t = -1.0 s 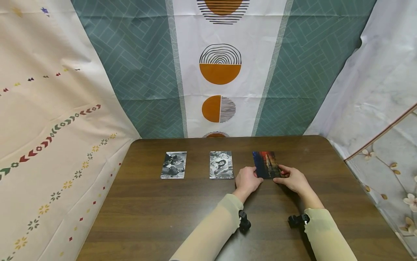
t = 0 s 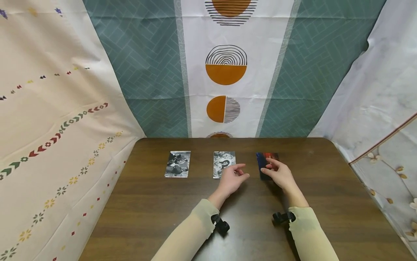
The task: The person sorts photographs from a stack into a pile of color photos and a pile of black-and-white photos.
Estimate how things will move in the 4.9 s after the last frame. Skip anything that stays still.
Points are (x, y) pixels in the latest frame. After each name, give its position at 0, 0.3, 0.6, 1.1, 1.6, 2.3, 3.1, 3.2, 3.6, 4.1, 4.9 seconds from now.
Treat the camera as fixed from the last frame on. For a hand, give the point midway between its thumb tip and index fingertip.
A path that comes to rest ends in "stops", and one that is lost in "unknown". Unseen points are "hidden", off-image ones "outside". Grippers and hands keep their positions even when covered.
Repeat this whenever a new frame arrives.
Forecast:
black-and-white photo of a reclining woman: (225, 165) (225, 165) (225, 165) (225, 164) (225, 165) (225, 165) (225, 164) (225, 164) (225, 162) (224, 159) (218, 158)
left hand: (245, 171) (229, 170) (217, 170) (212, 172) (213, 173) (214, 174) (214, 173) (214, 173) (214, 171) (214, 169) (206, 167)
right hand: (262, 164) (251, 164) (240, 162) (233, 169) (233, 172) (232, 172) (232, 170) (232, 170) (232, 168) (232, 165) (225, 166)

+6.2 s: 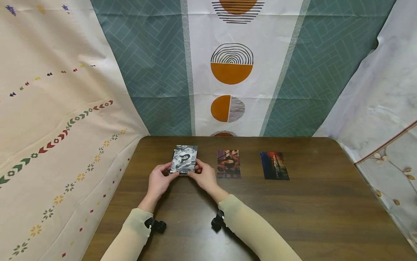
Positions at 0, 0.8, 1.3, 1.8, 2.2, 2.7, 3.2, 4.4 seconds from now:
left hand: (173, 168) (169, 171) (169, 171) (170, 171) (170, 171) (170, 171) (169, 170) (195, 165)
right hand: (190, 166) (187, 168) (187, 169) (187, 169) (187, 169) (187, 169) (189, 170) (212, 164)

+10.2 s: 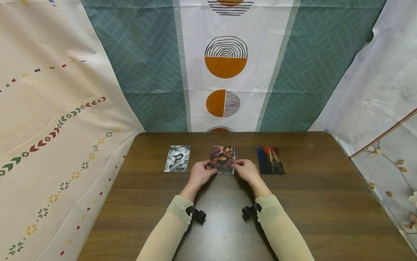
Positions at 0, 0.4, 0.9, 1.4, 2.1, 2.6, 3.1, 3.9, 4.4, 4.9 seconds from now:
reddish color photo of a couple: (222, 160) (222, 160) (222, 161) (222, 159) (222, 157) (227, 156) (245, 156) (271, 158) stops
left hand: (211, 165) (212, 166) (212, 166) (212, 164) (212, 162) (217, 162) (236, 163) (263, 164) stops
right hand: (231, 164) (231, 164) (231, 164) (232, 162) (231, 159) (237, 160) (255, 161) (281, 162) stops

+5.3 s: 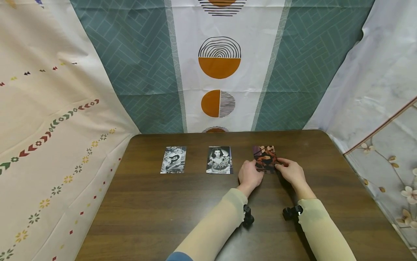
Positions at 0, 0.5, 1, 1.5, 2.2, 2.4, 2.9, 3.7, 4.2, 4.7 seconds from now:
left hand: (258, 166) (258, 166) (258, 166) (258, 167) (256, 165) (248, 164) (219, 163) (206, 166) stops
right hand: (276, 162) (276, 161) (277, 160) (278, 161) (276, 159) (266, 158) (234, 163) (227, 165) stops

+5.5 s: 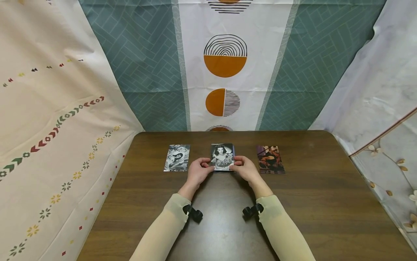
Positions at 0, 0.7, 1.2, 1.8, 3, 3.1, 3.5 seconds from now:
black-and-white portrait of a woman in a ruffled dress: (222, 157) (217, 154) (200, 154) (185, 157) (176, 158) stops
left hand: (211, 164) (205, 161) (189, 162) (174, 165) (165, 166) stops
right hand: (230, 162) (225, 160) (209, 160) (193, 165) (182, 164) stops

